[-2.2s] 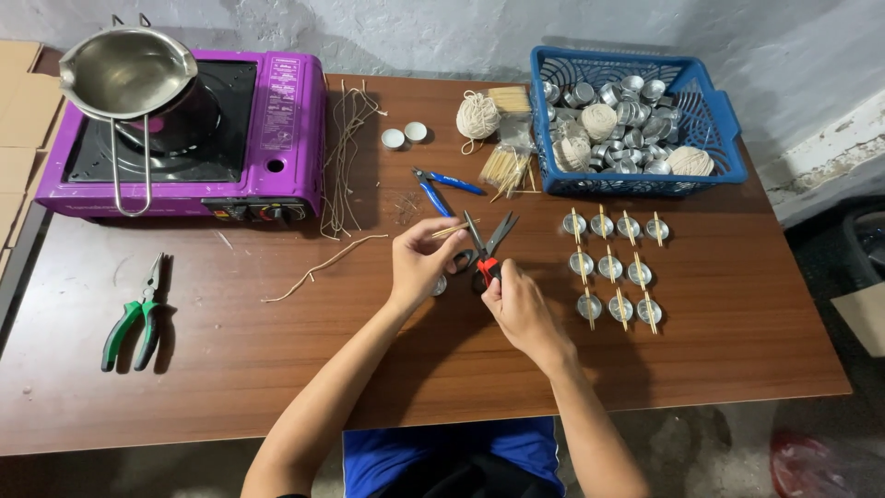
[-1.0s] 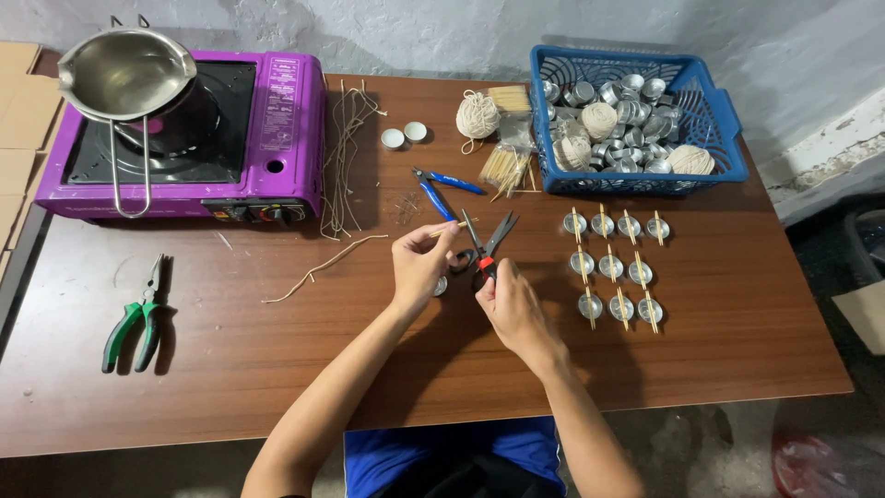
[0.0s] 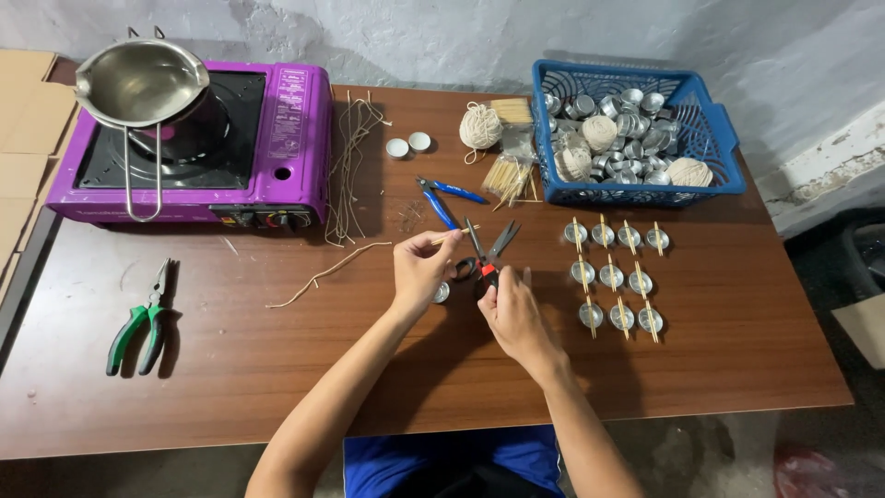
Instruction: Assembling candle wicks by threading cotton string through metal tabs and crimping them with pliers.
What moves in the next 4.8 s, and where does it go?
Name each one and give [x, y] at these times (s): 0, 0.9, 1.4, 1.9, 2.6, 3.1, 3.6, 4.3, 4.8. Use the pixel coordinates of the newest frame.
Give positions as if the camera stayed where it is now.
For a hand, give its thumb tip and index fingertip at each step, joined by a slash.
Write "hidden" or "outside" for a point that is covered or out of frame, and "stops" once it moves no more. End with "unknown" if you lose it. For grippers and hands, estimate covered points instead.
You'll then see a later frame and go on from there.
red-handled needle-nose pliers: [487, 268] [486, 266] [486, 264] [488, 263] [486, 266] [523, 261] [529, 264] [522, 312] [522, 312]
blue-handled wire cutters: [441, 195] [441, 195] [441, 195] [441, 195] [441, 195] [441, 195] [441, 195] [441, 195] [463, 199]
paired toothpick wick holder: [455, 234] [458, 234] [456, 235] [458, 237] [455, 232] [439, 226] [434, 221] [422, 217] [421, 211]
left hand: [462, 233]/[460, 232] [463, 232]/[461, 232] [464, 232]/[462, 232] [469, 234]/[468, 234] [459, 230]/[458, 233] [444, 225]/[446, 224] [436, 220]/[433, 221] [427, 216]/[425, 201] [419, 213]/[420, 211]
right hand: [486, 291]/[493, 294] [486, 288]/[493, 292] [486, 288]/[493, 291] [488, 287]/[493, 290] [487, 290]/[496, 292] [521, 279]/[528, 287] [518, 286]/[544, 281] [437, 228]/[464, 190] [450, 222]/[469, 220]

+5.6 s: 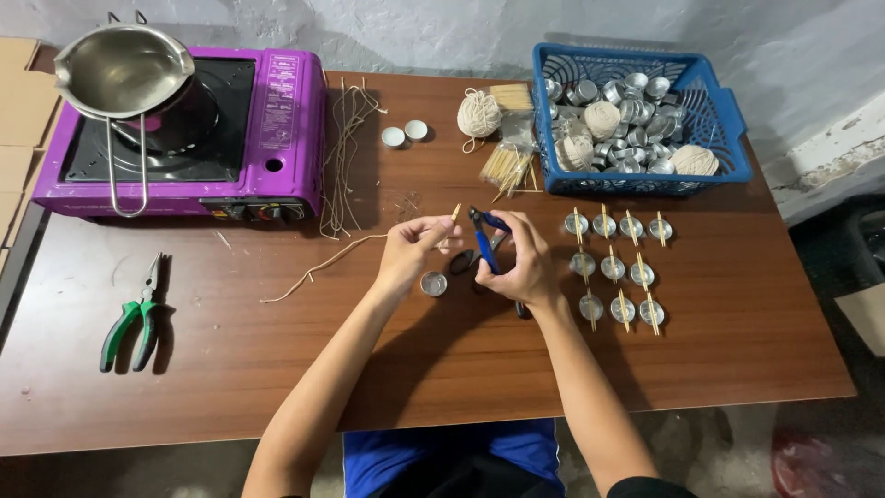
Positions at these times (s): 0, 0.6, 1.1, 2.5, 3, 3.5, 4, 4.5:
blue-handled wire cutters: [487, 232] [478, 232] [476, 231] [467, 247] [459, 202] [445, 189] [452, 194] [452, 194]
paired toothpick wick holder: [454, 217] [453, 217] [448, 218] [438, 215] [427, 203] [396, 197] [427, 217] [435, 230]
left hand: [454, 221]/[458, 217] [453, 220]/[455, 219] [449, 218]/[451, 217] [440, 213]/[442, 207] [426, 207]/[430, 198] [399, 193]/[408, 200] [437, 221]/[441, 224] [437, 237]/[432, 228]
right hand: [481, 261]/[492, 213] [476, 254]/[492, 216] [478, 248]/[488, 220] [457, 257]/[465, 264] [454, 237]/[481, 201] [441, 214]/[469, 180] [436, 221]/[433, 211] [446, 231]/[448, 226]

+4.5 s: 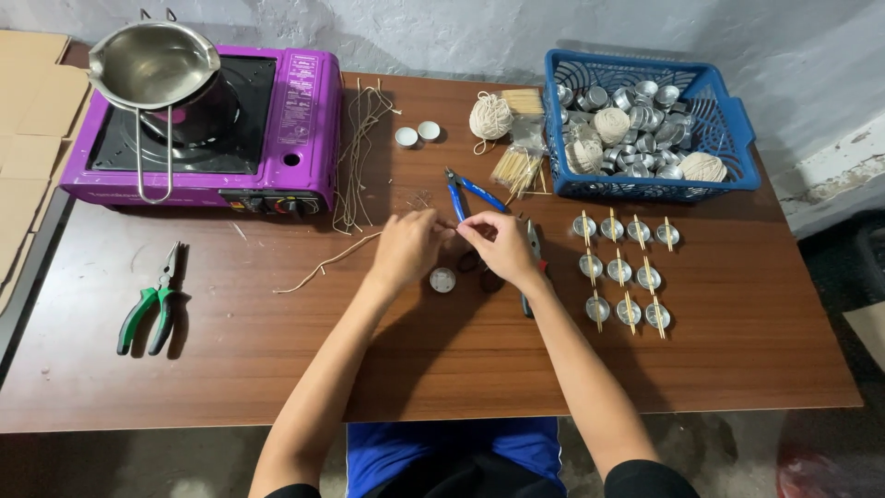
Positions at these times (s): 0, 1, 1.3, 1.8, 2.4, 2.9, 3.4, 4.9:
black-handled scissors: [483, 271] [489, 255] [500, 253] [494, 262] [459, 262] [452, 260] [455, 264] [485, 263]
paired toothpick wick holder: [447, 227] [427, 231] stops
long waxed wick string: [330, 260] [321, 279] [331, 255] [337, 270] [344, 268] [351, 256] [356, 258] [338, 251]
left hand: [448, 234]/[443, 225] [392, 230]/[384, 228] [402, 222]/[405, 219] [405, 223]/[403, 221] [418, 223]/[391, 218] [432, 235]/[401, 228] [433, 248]/[413, 235] [421, 231]/[407, 229]
right hand: [458, 228]/[459, 223] [471, 269]/[493, 266] [483, 284]/[498, 275] [498, 300]/[507, 286] [452, 292]/[448, 282] [437, 284]/[438, 285] [443, 295]/[445, 299] [494, 303]/[494, 282]

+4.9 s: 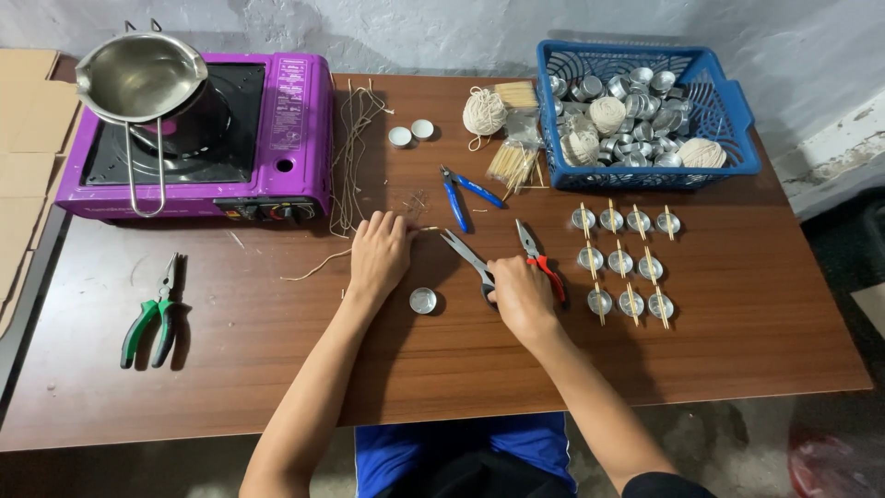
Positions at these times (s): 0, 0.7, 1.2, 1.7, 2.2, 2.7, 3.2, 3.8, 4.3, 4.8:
paired toothpick wick holder: [419, 232] [417, 233] [432, 233] [449, 240] [456, 243] [462, 242] [458, 244] stops
left hand: [418, 233]/[404, 231] [416, 230]/[412, 220] [420, 228]/[419, 224] [437, 237]/[435, 230] [443, 243]/[443, 236] [441, 243]/[444, 235] [442, 244]/[431, 227] [442, 247]/[432, 233] [443, 248]/[436, 236] [441, 244]/[429, 233]
right hand: [495, 301]/[494, 281] [480, 213]/[477, 211] [469, 238]/[467, 230] [458, 247]/[460, 238] [457, 246]/[456, 241] [460, 244]/[458, 239] [458, 247]/[455, 242] [458, 243]/[456, 239] [457, 242]/[452, 241] [450, 243]/[447, 239]

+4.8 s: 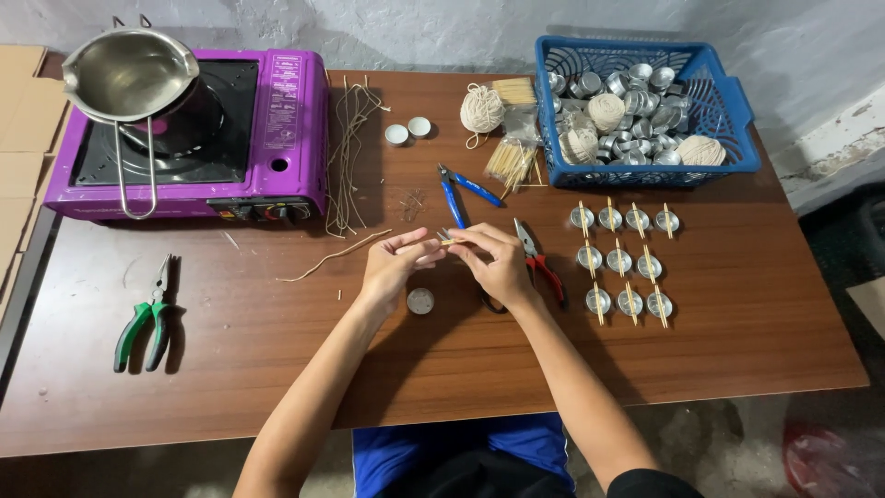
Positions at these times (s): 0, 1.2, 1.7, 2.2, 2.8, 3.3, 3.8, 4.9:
paired toothpick wick holder: [452, 242] [455, 242] [451, 244] [449, 237] [445, 240] [431, 262] [423, 294] [421, 299]
short wick piece: hidden hidden hidden hidden [446, 240] [434, 262] [425, 290] [422, 297]
left hand: [440, 243]/[429, 231] [441, 245]/[429, 226] [440, 246]/[427, 231] [439, 239]/[430, 230] [429, 239]/[425, 235] [412, 261]/[412, 261] [404, 293]/[405, 283] [418, 284]/[423, 271]
right hand: [450, 242]/[447, 237] [454, 242]/[449, 236] [456, 241]/[450, 240] [460, 237]/[455, 234] [456, 244]/[451, 240] [441, 265]/[437, 262] [439, 301]/[432, 300] [420, 325]/[420, 321]

